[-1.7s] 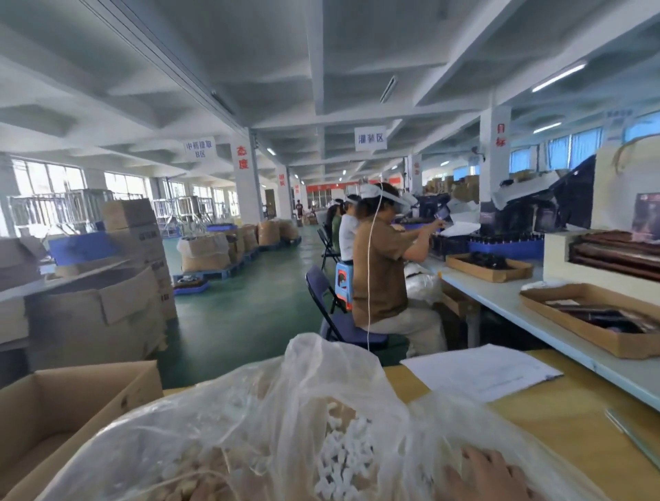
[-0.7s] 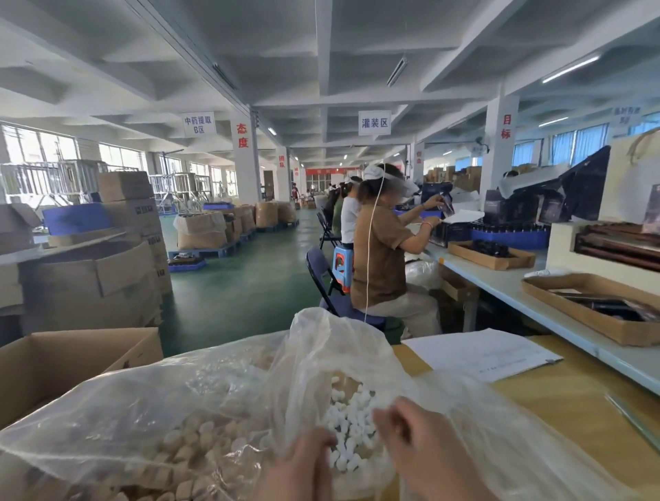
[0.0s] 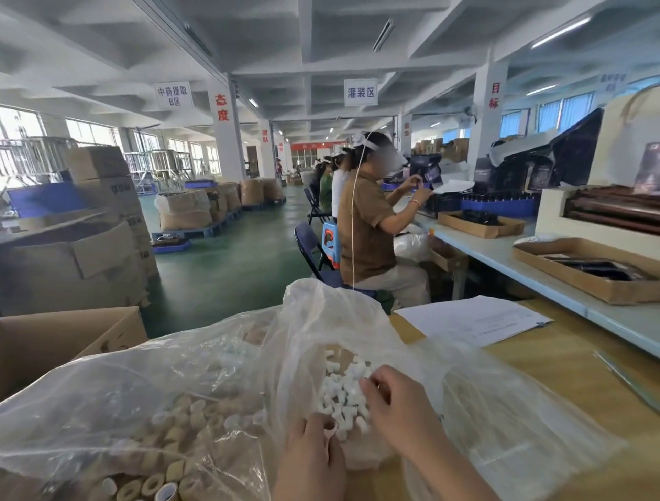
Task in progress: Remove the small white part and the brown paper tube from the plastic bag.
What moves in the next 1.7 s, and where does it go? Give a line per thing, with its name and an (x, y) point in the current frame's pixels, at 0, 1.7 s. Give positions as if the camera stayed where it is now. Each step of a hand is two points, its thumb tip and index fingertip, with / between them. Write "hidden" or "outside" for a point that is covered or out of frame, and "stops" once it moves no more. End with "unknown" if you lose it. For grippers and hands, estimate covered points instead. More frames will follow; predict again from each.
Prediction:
left hand: (331, 417)/(336, 406) (323, 411)/(336, 431)
right hand: (356, 380)/(368, 400) (352, 416)/(339, 419)

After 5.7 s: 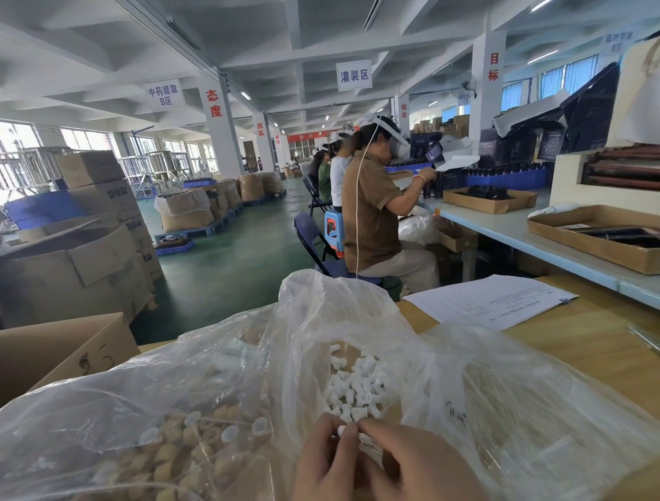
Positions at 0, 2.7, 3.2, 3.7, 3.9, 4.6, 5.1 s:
left hand: (357, 427)/(352, 458) (334, 414)/(338, 424) (355, 422)/(355, 470) (357, 425)/(367, 472) (353, 423)/(360, 471) (342, 419)/(336, 467) (340, 420)/(339, 453)
right hand: (335, 457)/(340, 413) (352, 436)/(342, 410) (348, 443)/(335, 409) (359, 450)/(344, 431) (348, 454)/(331, 423) (348, 452)/(329, 438) (337, 441)/(340, 435)

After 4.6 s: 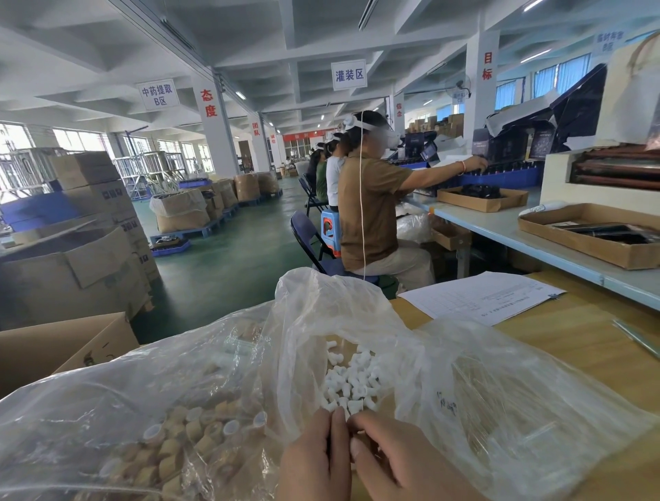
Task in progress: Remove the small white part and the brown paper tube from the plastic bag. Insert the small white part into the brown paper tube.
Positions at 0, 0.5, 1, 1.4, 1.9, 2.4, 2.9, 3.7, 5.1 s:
brown paper tube cap: hidden hidden (361, 466) (375, 478) (372, 483) (368, 489) (367, 496) stops
thin transparent tube: hidden hidden (383, 487) hidden hidden hidden hidden outside outside
left hand: (339, 408)/(333, 453) (337, 409)/(336, 440) (348, 415)/(334, 463) (363, 425)/(344, 478) (356, 428)/(348, 453) (355, 429)/(350, 454) (314, 418)/(316, 435) (209, 420)/(201, 402) (338, 422)/(314, 458)
right hand: (344, 438)/(327, 425) (334, 428)/(337, 424) (399, 379)/(400, 398) (480, 378)/(483, 386) (464, 393)/(480, 411) (471, 335)/(472, 359) (398, 381)/(404, 392) (369, 413)/(352, 388) (359, 425)/(361, 416)

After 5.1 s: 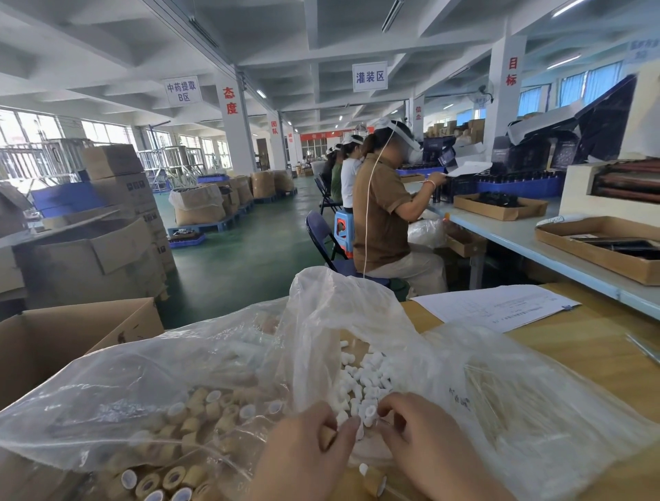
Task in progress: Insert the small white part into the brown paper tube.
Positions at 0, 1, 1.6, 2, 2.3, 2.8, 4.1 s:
brown paper tube cap: (326, 437) (336, 434) (332, 430) (325, 428) (319, 424) (322, 427) (309, 420)
small white part: (369, 410) (356, 412) (350, 406) (344, 402) (338, 399) stops
thin transparent tube: hidden hidden (416, 396) (420, 412) hidden hidden (359, 407)
left hand: (350, 410)/(327, 441) (359, 417)/(366, 411) (359, 417)/(361, 403) (350, 418)/(354, 396) (342, 410)/(339, 397) (340, 411)/(356, 391) (340, 398)/(346, 392)
right hand: (369, 416)/(371, 407) (363, 428)/(360, 411) (446, 355)/(406, 369) (423, 358)/(388, 374) (369, 398)/(350, 418) (364, 407)/(345, 421) (365, 418)/(368, 444)

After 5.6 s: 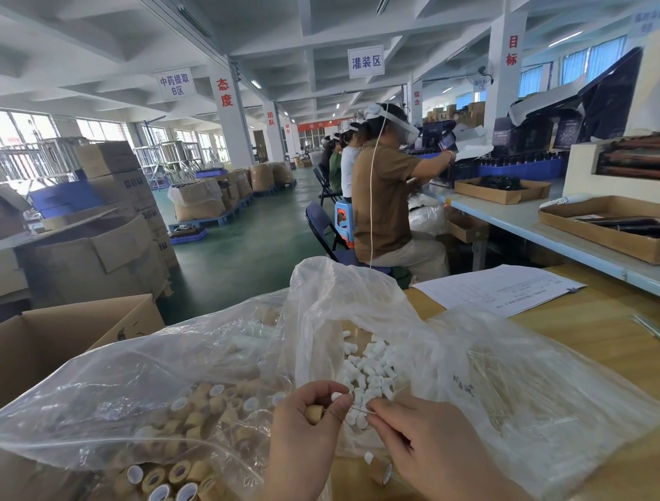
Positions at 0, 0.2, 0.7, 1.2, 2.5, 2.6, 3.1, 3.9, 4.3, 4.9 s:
brown paper tube cap: (313, 413) (314, 413) (317, 415) (312, 410) (331, 386) (333, 385) (344, 393) (341, 391) (338, 391) (356, 400)
small white part: (338, 398) (338, 398) (339, 399) (350, 383) (343, 392) (345, 390) (358, 396) (354, 394) (348, 396) (343, 397)
thin transparent tube: (359, 409) (359, 409) (359, 413) (367, 396) (361, 404) (363, 402) (375, 403) (372, 402) (368, 406) (372, 408)
left hand: (350, 396)/(352, 393) (349, 395)/(352, 392) (350, 397)/(355, 397) (291, 365)/(325, 397) (320, 375)/(334, 386) (323, 376)/(337, 382) (343, 392)/(347, 395) (341, 389)/(348, 390) (331, 386)/(346, 387) (350, 396)/(356, 399)
right hand: (369, 426)/(373, 432) (369, 420)/(375, 430) (365, 409)/(375, 428) (369, 399)/(371, 423) (369, 407)/(371, 425) (370, 404)/(371, 422) (377, 405)/(394, 424) (373, 403)/(394, 431) (372, 403)/(394, 426) (371, 408)/(397, 433)

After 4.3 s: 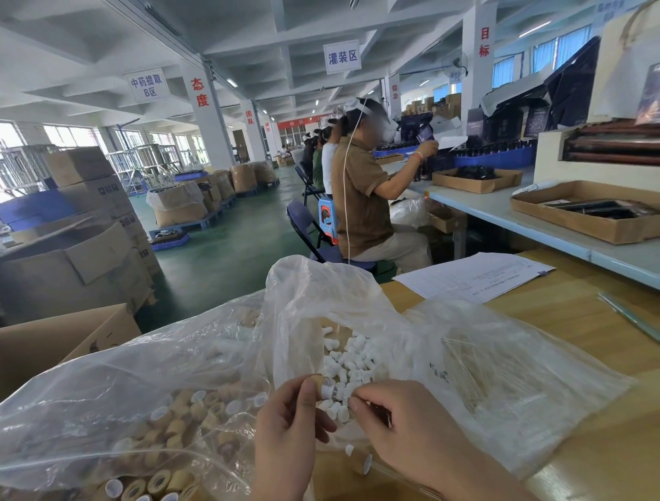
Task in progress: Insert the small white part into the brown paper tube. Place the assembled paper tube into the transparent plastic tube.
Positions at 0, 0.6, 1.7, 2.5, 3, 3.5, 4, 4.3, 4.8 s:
brown paper tube cap: (317, 387) (334, 395) (348, 410) (348, 408) (332, 400) (338, 403) (348, 414) stops
thin transparent tube: (344, 400) (349, 402) hidden hidden (354, 408) (360, 411) hidden hidden hidden
left hand: (309, 383)/(324, 383) (329, 392)/(334, 394) (337, 390)/(336, 426) (341, 402)/(333, 431) (315, 385)/(318, 419) (324, 384)/(329, 413) (334, 394)/(331, 431) (336, 394)/(329, 435) (336, 395)/(334, 437)
right hand: (348, 397)/(371, 417) (348, 401)/(375, 424) (338, 420)/(332, 410) (337, 415)/(336, 403) (335, 423)/(328, 369) (336, 424)/(329, 376) (332, 430)/(342, 409) (335, 430)/(349, 419) (336, 422)/(339, 416)

